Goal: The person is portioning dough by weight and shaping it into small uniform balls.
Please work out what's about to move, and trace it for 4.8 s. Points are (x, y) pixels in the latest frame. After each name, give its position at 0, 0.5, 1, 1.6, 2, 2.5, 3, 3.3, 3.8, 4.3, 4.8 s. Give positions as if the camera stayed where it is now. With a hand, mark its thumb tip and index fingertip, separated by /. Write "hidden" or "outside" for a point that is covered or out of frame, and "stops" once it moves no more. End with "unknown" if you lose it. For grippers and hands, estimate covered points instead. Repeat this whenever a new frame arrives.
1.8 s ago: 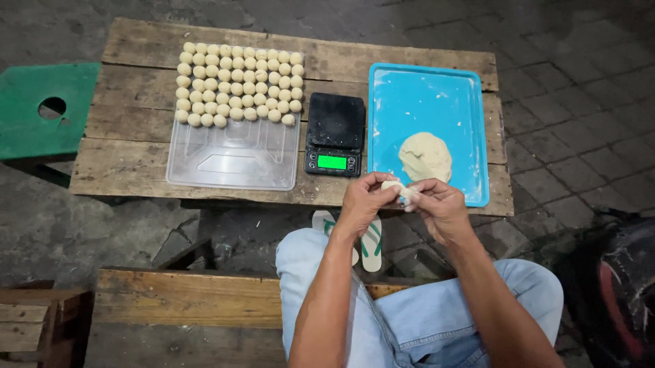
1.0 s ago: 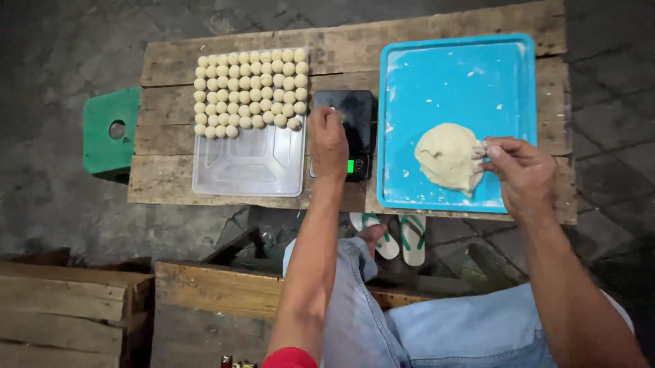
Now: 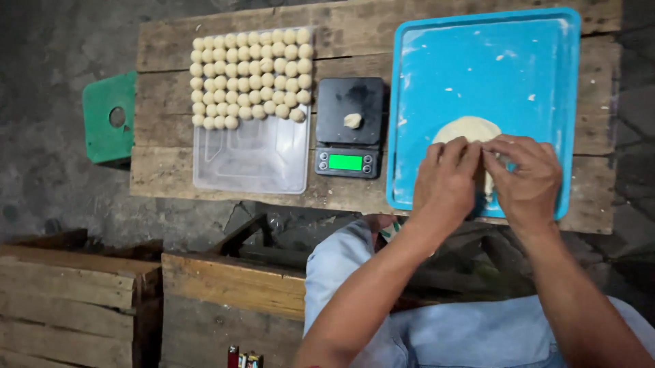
small dough piece: (353, 121) (353, 121) (358, 124) (364, 129) (415, 216) (444, 197) (448, 196) (455, 183) (447, 193) (441, 196) (441, 215)
left hand: (481, 165)/(479, 145) (465, 166)/(470, 145) (368, 133)/(365, 113) (366, 135)/(360, 127) (416, 225)/(411, 209) (440, 206)/(436, 190) (444, 205)/(442, 184) (448, 207)/(431, 177) (444, 201)/(439, 183) (453, 203)/(444, 187) (440, 202)/(460, 199)
right hand: (486, 152)/(487, 145) (486, 181)/(484, 155) (501, 176)/(515, 182) (484, 207)/(487, 213) (429, 225)/(432, 205) (452, 201)/(458, 184) (453, 200)/(454, 188) (462, 192)/(465, 179) (455, 195)/(447, 189) (443, 213)/(443, 192) (443, 222)/(451, 215)

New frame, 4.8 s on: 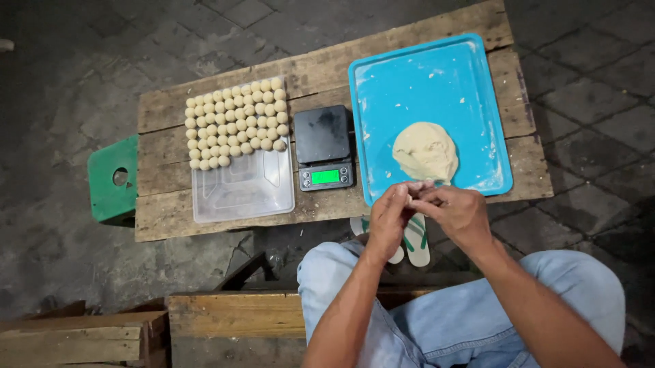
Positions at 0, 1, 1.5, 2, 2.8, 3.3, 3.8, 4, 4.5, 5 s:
small dough piece: (408, 198) hidden hidden hidden hidden hidden hidden hidden hidden (397, 168)
left hand: (403, 185)/(419, 182) outside outside (398, 206)/(445, 175) (371, 131)/(404, 109) (360, 138)/(383, 109) (394, 163)/(421, 151) (351, 139)/(380, 116) (384, 155)/(394, 121) (375, 134)/(409, 118)
right hand: (412, 205)/(417, 199) outside outside (341, 328)/(308, 265) (401, 150)/(396, 107) (353, 202)/(356, 151) (384, 153)/(376, 111) (355, 201)/(352, 154) (374, 173)/(369, 133) (388, 160)/(381, 124)

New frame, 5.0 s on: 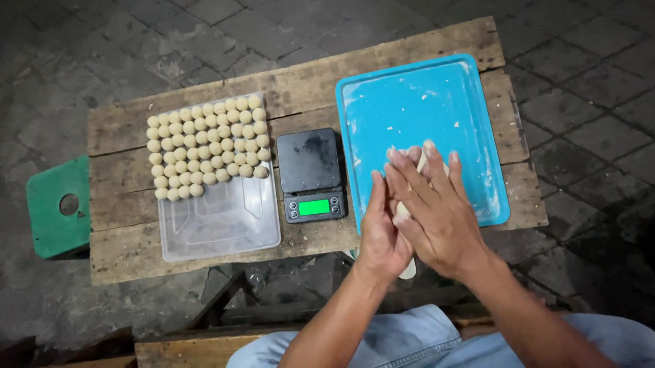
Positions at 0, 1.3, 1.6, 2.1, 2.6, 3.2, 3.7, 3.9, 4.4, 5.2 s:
small dough piece: (403, 211) (193, 197) (204, 191) stops
small dough piece: hidden hidden hidden hidden hidden hidden hidden hidden (445, 208) (421, 187)
left hand: (378, 173)/(414, 155) (199, 199)/(186, 191) (203, 199)/(187, 190) (206, 197)/(202, 206) (206, 196)/(199, 196) (409, 239)/(407, 225) (410, 232)/(412, 230) (408, 232)/(411, 232) (410, 236)/(412, 230) (419, 205)/(405, 185)
right hand: (399, 210)/(388, 168) (458, 154)/(466, 150) (458, 157)/(467, 152) (460, 159)/(461, 156) (465, 159)/(465, 152) (438, 212)/(461, 200) (435, 208)/(453, 200) (441, 208)/(452, 198) (442, 216)/(448, 202) (472, 189)/(438, 179)

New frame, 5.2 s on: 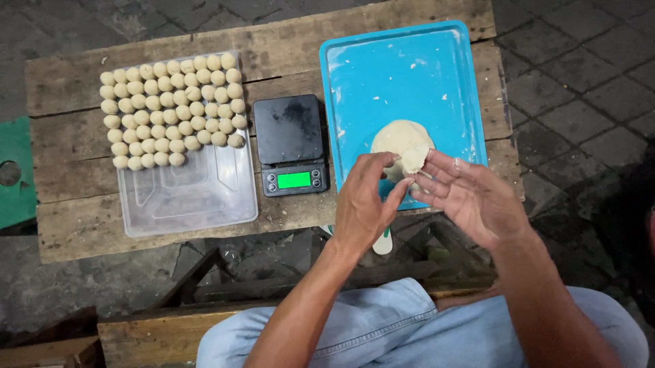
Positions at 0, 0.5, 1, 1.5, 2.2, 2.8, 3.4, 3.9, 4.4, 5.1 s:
small dough piece: (411, 160) (404, 163) (393, 169) (393, 164) (384, 160) (387, 163) (405, 174) (400, 165) (292, 131) (290, 135)
left hand: (409, 179)/(395, 157) (393, 172)/(392, 163) (404, 177)/(388, 160) (386, 161)/(387, 154) (388, 169)/(377, 151) (389, 167)/(382, 152) (405, 179)/(399, 163) (401, 178)/(391, 161) (290, 137)/(282, 131) (333, 143)/(332, 128)
right hand: (463, 163)/(428, 152) (425, 194)/(416, 163) (412, 203)/(404, 171) (421, 203)/(434, 147) (412, 211)/(429, 139) (423, 196)/(438, 139) (414, 185)/(418, 167) (416, 188)/(423, 156) (424, 182)/(433, 149) (447, 171)/(451, 167)

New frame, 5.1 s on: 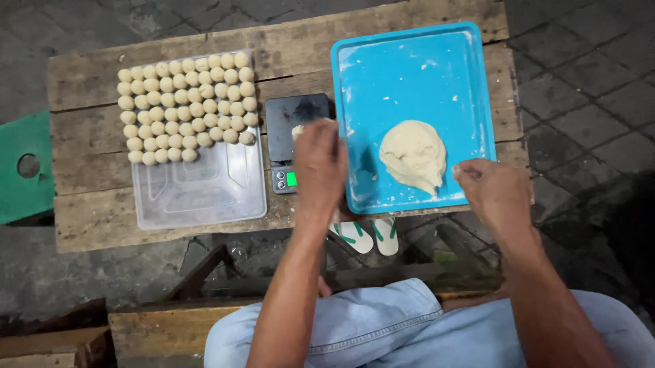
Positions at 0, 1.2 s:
left hand: (342, 141)/(341, 126) (406, 198)/(425, 172)
right hand: (456, 171)/(460, 167) (435, 183)/(443, 172)

